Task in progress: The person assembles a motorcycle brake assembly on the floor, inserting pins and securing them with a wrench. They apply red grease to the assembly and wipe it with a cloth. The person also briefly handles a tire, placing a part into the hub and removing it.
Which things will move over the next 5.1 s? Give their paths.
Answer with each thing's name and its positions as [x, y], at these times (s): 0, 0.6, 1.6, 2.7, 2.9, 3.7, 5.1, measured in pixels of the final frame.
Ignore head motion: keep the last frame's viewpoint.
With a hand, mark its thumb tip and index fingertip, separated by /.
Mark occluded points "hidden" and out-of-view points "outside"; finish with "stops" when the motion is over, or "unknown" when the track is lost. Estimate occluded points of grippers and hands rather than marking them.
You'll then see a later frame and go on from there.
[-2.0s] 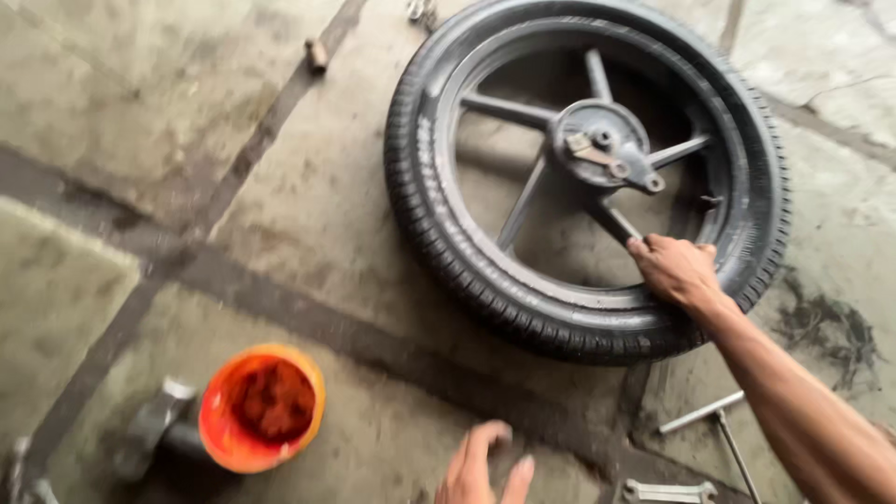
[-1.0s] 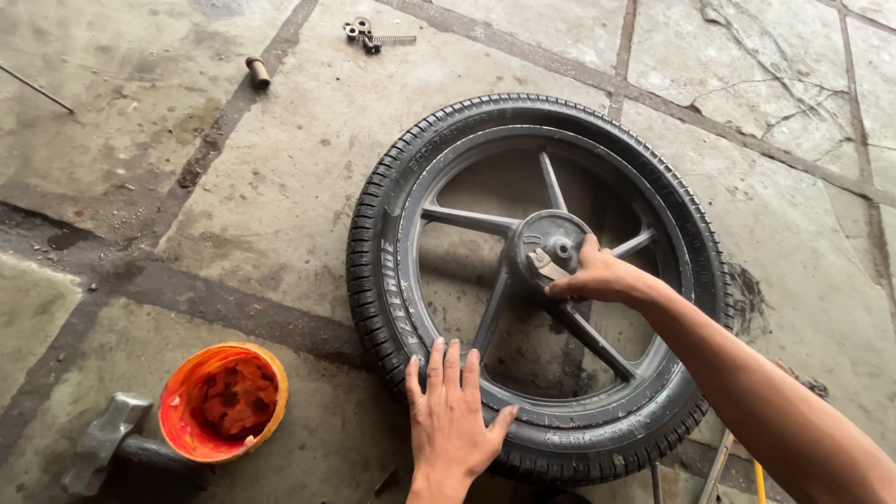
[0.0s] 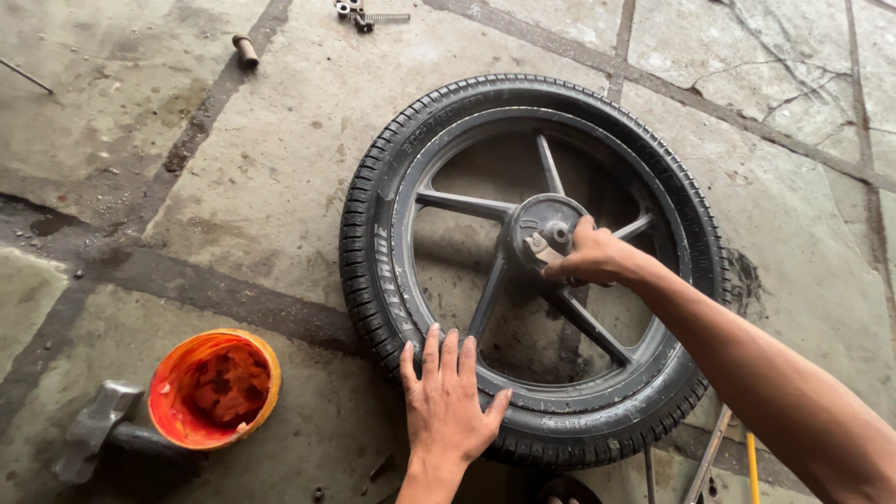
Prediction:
motorcycle wheel with black tire: [533, 266] [535, 265] [537, 261] [541, 275] [543, 273] [755, 41] [622, 193]
round brake plate with lever arm: [553, 235] [554, 234] [553, 233] [561, 247] [578, 238] hidden [703, 192]
left hand: [507, 392]/[465, 338] [506, 391]/[466, 336] [506, 391]/[465, 336] [353, 328]/[370, 330] [370, 293]/[376, 295] outside outside
right hand: [550, 272]/[592, 227] [547, 270]/[584, 221] [552, 268]/[577, 209] [588, 288]/[570, 330] [612, 296]/[592, 329] [580, 240]/[556, 231] [641, 286]/[670, 215]

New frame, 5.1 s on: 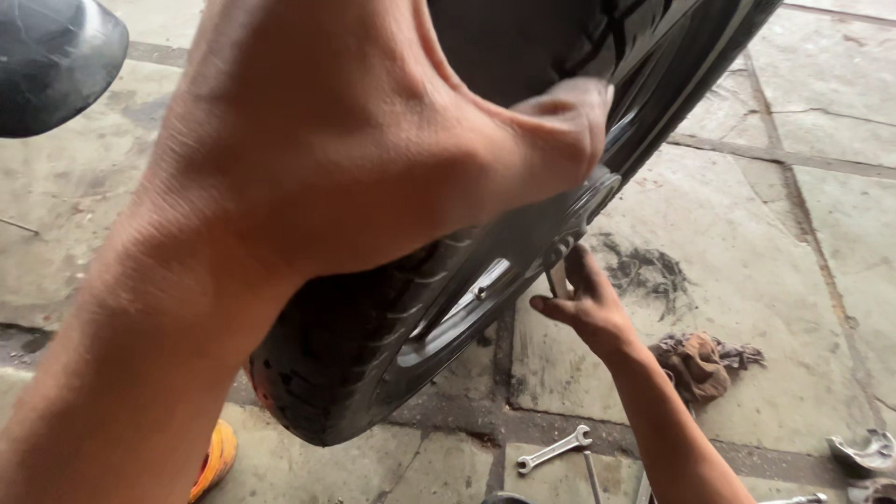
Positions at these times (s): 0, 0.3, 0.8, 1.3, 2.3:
round brake plate with lever arm: [588, 207] [588, 218] [591, 220] [595, 226] [600, 223]
left hand: [563, 102]/[501, 85] [538, 88]/[458, 95] [497, 89]/[456, 81] [442, 110]/[467, 97] [533, 131]/[554, 112]
right hand: [533, 301]/[556, 234] [537, 297]/[559, 244] [565, 315]/[570, 239] [567, 324]/[571, 244] [567, 321]/[582, 251]

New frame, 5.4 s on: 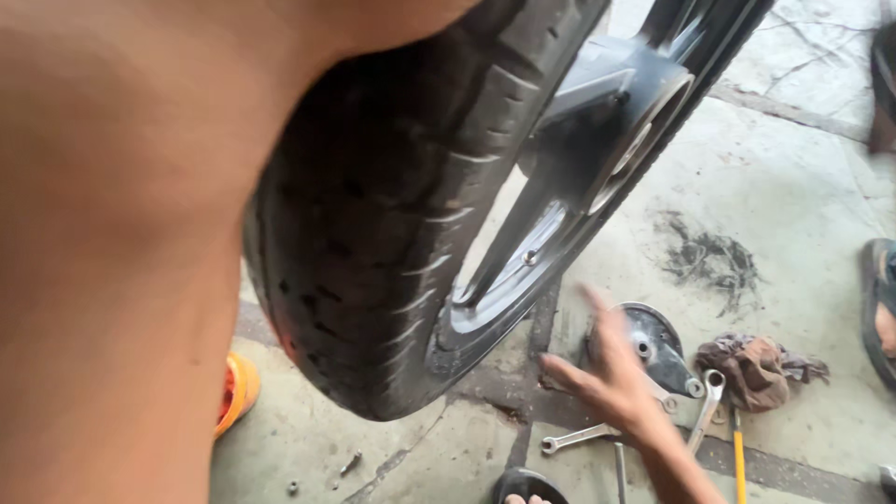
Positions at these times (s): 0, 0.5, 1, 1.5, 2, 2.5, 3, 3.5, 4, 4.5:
motorcycle wheel with black tire: hidden [532, 213] [481, 208] [461, 182] [464, 201] stops
round brake plate with lever arm: [644, 349] [644, 349] [644, 349] [644, 349] [667, 342] [451, 441] [411, 478] [415, 491] [410, 498] [410, 498]
small metal pinch bolt: [350, 463] [350, 463] [350, 463] [350, 463] [350, 463] [350, 463] [369, 460] [351, 481] [395, 498] [421, 496]
small metal nut: [293, 487] [293, 487] [293, 487] [295, 492] [296, 497] [315, 482] hidden hidden hidden [432, 484]
right hand: [550, 356]/[585, 283] [544, 247]/[532, 250] [526, 252]/[533, 246] [510, 272]/[522, 252] [676, 385]/[696, 363] [493, 503]/[503, 476] outside/[435, 493] [466, 433]/[473, 410] [495, 471]/[488, 445] [453, 477]/[449, 468]

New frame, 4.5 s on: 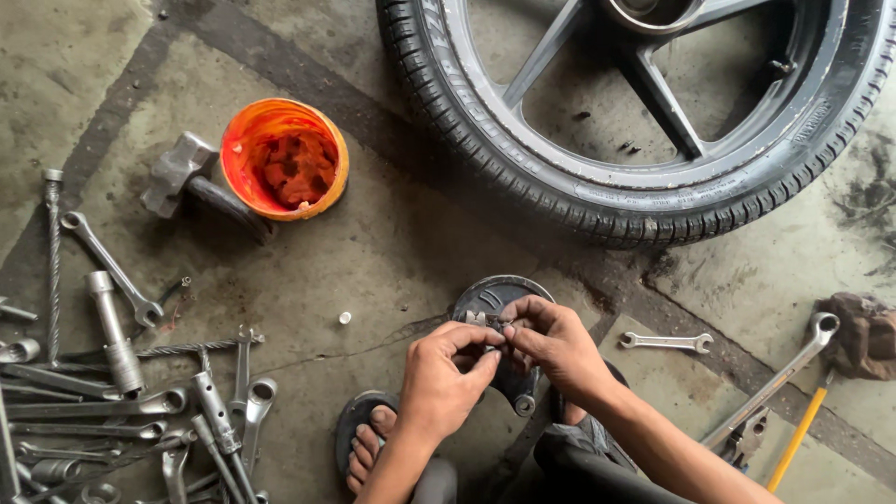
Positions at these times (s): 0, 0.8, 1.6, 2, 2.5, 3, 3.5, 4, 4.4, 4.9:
small metal pinch bolt: [493, 333] hidden [454, 323] [454, 317] [459, 309] [455, 314] [457, 316] [460, 315] stops
small metal nut: [505, 326] hidden [546, 340] [548, 338] [551, 339] [538, 334] [530, 332] stops
left hand: [494, 352]/[497, 337] [501, 343]/[503, 327] [449, 332]/[464, 308] [442, 318]/[451, 305] [447, 306]/[444, 295] [442, 313]/[433, 305] [447, 313]/[437, 312] [447, 313]/[442, 315] [467, 334]/[454, 309] [488, 349]/[459, 312]
right hand: [510, 330]/[506, 321] [511, 368]/[500, 333] [548, 351]/[543, 335] [552, 349]/[546, 333] [552, 352]/[547, 334] [542, 344]/[539, 327] [535, 344]/[532, 323] stops

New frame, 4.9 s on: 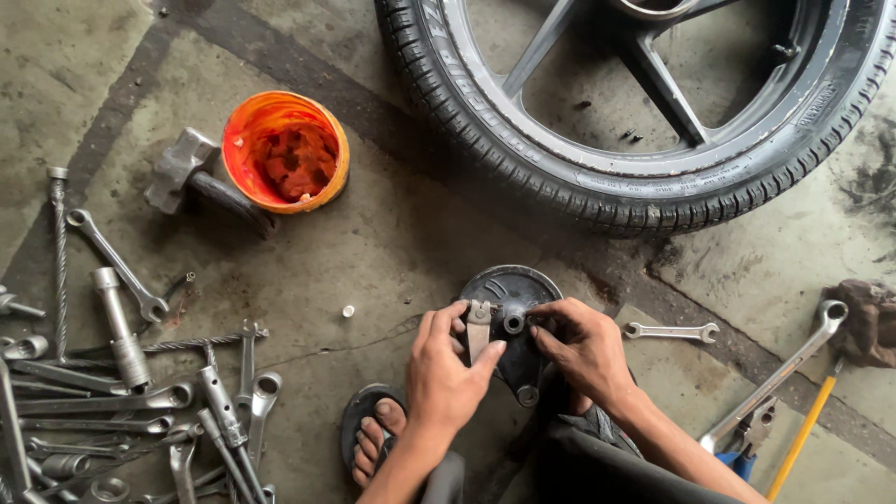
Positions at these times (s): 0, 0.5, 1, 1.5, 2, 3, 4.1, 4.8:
round brake plate with lever arm: [512, 322] [529, 345] [532, 348] stops
small metal pinch bolt: [469, 305] [495, 328] stops
left hand: [492, 341]/[462, 305] [513, 366]/[489, 325] [501, 346]/[487, 318] [489, 328]/[495, 316] [482, 329]/[494, 313] [493, 331]/[488, 316] stops
right hand: [536, 333]/[535, 311] [539, 349]/[546, 332] [533, 342]/[528, 324] stops

